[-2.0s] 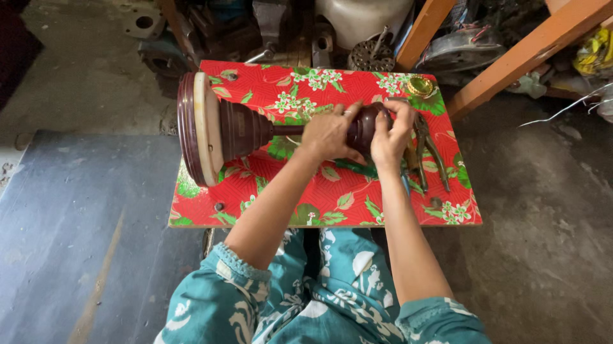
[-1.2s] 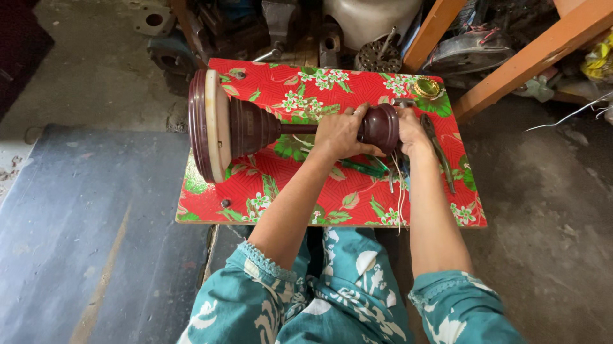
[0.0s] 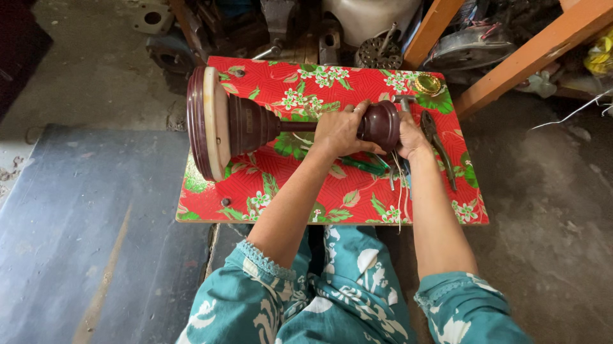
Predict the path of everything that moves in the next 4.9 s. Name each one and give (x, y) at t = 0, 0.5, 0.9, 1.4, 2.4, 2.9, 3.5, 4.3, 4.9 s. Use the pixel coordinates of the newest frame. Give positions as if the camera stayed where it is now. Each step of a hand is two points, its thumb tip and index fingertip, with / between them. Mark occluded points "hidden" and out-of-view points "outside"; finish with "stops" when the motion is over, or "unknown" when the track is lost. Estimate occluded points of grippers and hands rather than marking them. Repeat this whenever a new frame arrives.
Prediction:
left hand: (381, 158)/(365, 98) (381, 158)/(366, 98) (380, 158)/(365, 101) (380, 159)/(365, 100) (307, 142)/(306, 131) (294, 125)/(288, 131) stops
right hand: (384, 120)/(378, 115) (382, 120)/(378, 114) (382, 118)/(376, 115) (381, 118)/(375, 113) (353, 159)/(358, 108) (361, 149)/(359, 115) (361, 147)/(356, 121) (352, 149)/(346, 123) (344, 145)/(336, 116)

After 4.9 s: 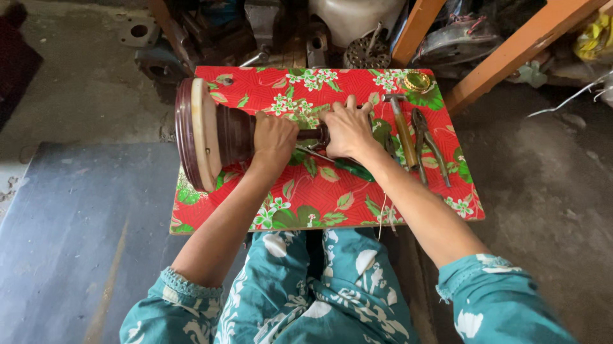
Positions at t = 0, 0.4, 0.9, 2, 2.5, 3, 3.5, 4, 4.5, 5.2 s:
maroon ceiling fan motor with rod and canopies: (253, 136) (252, 132) (252, 132) (261, 119) (264, 123) (268, 127) (271, 126) (275, 125) (319, 124) (309, 121)
left hand: (285, 127)/(283, 135) (284, 127)/(283, 134) (284, 125)/(282, 132) (288, 134)/(280, 121) (300, 141)/(291, 120) (275, 149)/(264, 95) (261, 129)/(260, 108) (266, 133)/(265, 117) (312, 120)/(307, 102) (283, 75)/(264, 61)
right hand: (335, 147)/(326, 118) (333, 147)/(324, 118) (317, 144)/(307, 111) (370, 123)/(372, 117) (351, 125)/(345, 132) (352, 131)/(348, 144) (347, 135)/(347, 152) (357, 129)/(347, 138) (391, 127)/(387, 125) (303, 143)/(321, 85)

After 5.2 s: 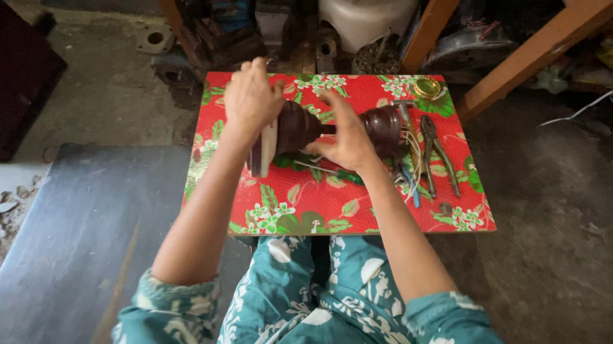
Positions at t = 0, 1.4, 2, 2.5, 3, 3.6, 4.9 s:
maroon ceiling fan motor with rod and canopies: (311, 128) (305, 132) (302, 137) (307, 136) (305, 132) (308, 137) (313, 132)
left hand: (285, 83)/(268, 69) (278, 90)/(267, 78) (276, 86)/(267, 79) (278, 85)/(272, 82) (281, 90)/(272, 80) (276, 90)/(275, 67) (270, 88)/(271, 62)
right hand: (304, 150)/(323, 93) (295, 159)/(291, 101) (295, 160)/(295, 106) (298, 162)/(299, 107) (289, 166)/(299, 91) (294, 162)/(294, 101) (296, 164)/(312, 105)

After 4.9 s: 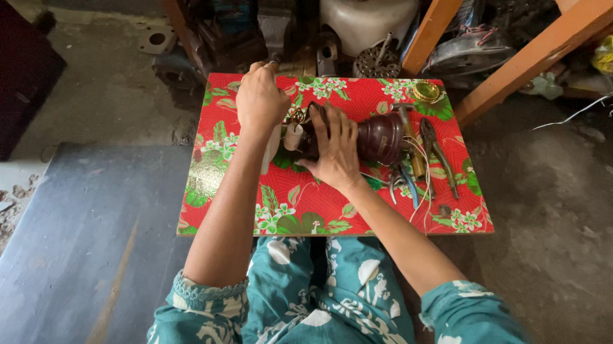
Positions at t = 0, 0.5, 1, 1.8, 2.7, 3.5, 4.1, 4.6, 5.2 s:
maroon ceiling fan motor with rod and canopies: (316, 134) (318, 134) (329, 133) (327, 114) (332, 99) (326, 102) stops
green-handled screwdriver: (368, 179) (368, 179) (368, 179) (368, 179) (368, 179) (368, 179) (365, 178) (401, 152) (387, 129)
left hand: (273, 89)/(275, 63) (277, 89)/(278, 66) (277, 91)/(280, 67) (255, 104)/(261, 86) (293, 140)/(284, 120) (286, 135)/(273, 125) (285, 144)/(276, 124) (306, 146)/(278, 129) (322, 172)/(292, 150)
right hand: (299, 165)/(315, 106) (307, 157)/(317, 110) (332, 156)/(354, 140) (363, 99)/(364, 96) (334, 89)/(340, 68) (362, 168)/(375, 158) (368, 188)/(374, 176) (405, 150)/(420, 140) (384, 113)/(408, 95)

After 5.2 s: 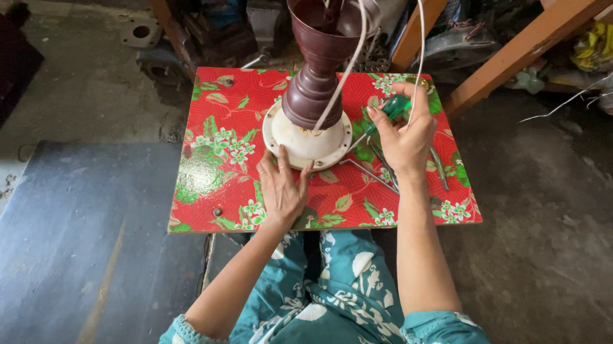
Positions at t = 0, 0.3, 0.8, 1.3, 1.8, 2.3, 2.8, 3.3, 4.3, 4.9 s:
green-handled screwdriver: (378, 122) (373, 114) (364, 102) (362, 113) (360, 116) (356, 123) (353, 130) stops
left hand: (310, 168)/(280, 146) (324, 173)/(280, 135) (332, 170)/(290, 127) (331, 167)/(300, 129) (332, 167)/(301, 129) (332, 168)/(303, 129) (335, 175)/(304, 126) stops
right hand: (372, 107)/(394, 90) (368, 97)/(391, 80) (346, 103)/(366, 84) (347, 113)/(368, 95) (347, 115)/(365, 98) (360, 79)/(357, 93) (369, 82)/(367, 104) (365, 85)/(367, 112) (356, 84)/(362, 109) (354, 83)/(360, 108)

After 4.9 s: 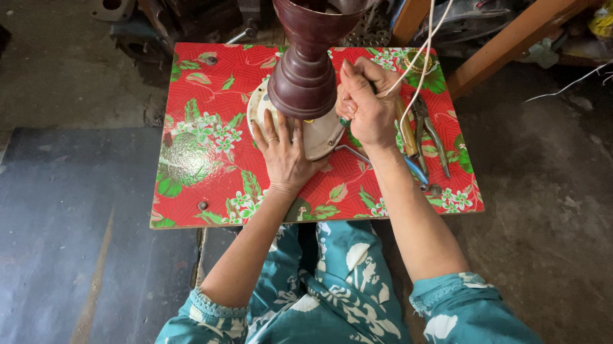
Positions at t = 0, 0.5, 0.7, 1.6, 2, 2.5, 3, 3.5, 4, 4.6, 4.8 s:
right hand: (349, 67)/(355, 95) (342, 72)/(351, 103) (345, 70)/(353, 100) (346, 75)/(360, 103) (343, 79)/(362, 106) (345, 88)/(367, 110) (343, 91)/(367, 96) (360, 61)/(362, 68) (375, 39)/(366, 87) (361, 52)/(360, 97) (359, 50)/(359, 95)

